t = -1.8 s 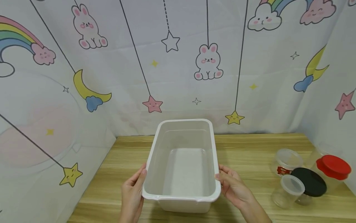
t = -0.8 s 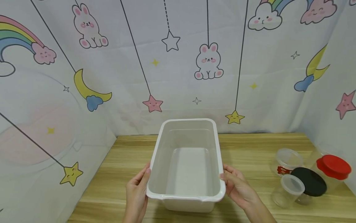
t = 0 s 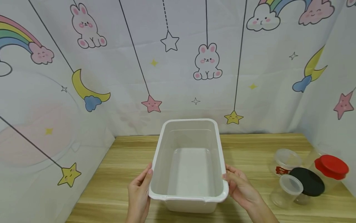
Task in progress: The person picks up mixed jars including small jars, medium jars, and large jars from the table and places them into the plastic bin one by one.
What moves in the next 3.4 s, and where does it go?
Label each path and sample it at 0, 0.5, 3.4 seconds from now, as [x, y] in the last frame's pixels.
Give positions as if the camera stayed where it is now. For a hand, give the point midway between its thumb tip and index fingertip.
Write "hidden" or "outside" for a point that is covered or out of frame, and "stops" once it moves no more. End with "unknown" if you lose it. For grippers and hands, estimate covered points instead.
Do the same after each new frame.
white plastic bin: [190, 164] [192, 164] [207, 164]
left hand: [149, 164] [151, 165] [167, 164]
right hand: [217, 170] [219, 170] [236, 169]

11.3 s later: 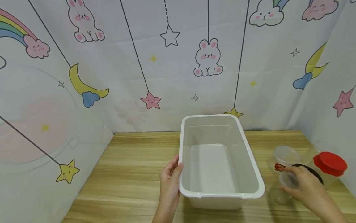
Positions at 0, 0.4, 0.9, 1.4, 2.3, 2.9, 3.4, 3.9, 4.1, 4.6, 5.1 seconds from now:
small clear jar with translucent lid: [284, 187] [284, 186] [284, 182] [282, 173] [280, 156] [277, 146] [277, 138] [270, 131] [266, 129] [256, 127] [245, 124]
right hand: [276, 177] [277, 177] [278, 172] [277, 164] [273, 147] [270, 137] [270, 129] [264, 122] [261, 120] [250, 116] [239, 114]

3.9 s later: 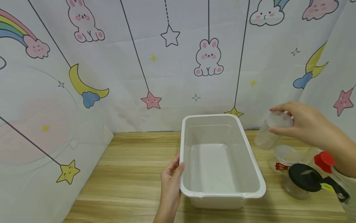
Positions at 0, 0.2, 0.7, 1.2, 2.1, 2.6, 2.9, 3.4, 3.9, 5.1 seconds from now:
small clear jar with translucent lid: [273, 131] [270, 129] [259, 127] [248, 124] [231, 122] [222, 123] [217, 124] [212, 126] [209, 128] [202, 132]
right hand: [265, 121] [262, 120] [251, 116] [240, 114] [223, 112] [215, 114] [210, 115] [205, 117] [201, 119] [194, 124]

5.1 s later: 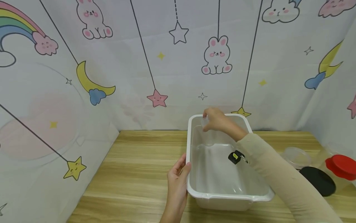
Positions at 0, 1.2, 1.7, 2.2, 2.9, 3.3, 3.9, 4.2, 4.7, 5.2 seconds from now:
small clear jar with translucent lid: [209, 132] [204, 137] stops
right hand: [201, 124] [197, 131] [196, 133] [196, 134] [197, 134] [196, 133] [196, 133] [197, 132] [198, 130] [199, 125]

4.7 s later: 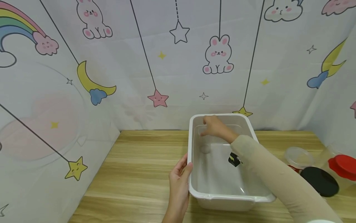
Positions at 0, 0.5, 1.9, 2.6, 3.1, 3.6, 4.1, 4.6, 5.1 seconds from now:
right hand: [199, 130] [200, 125] [214, 109] [224, 107] [233, 107] [244, 108] [257, 112] [272, 119] [286, 127]

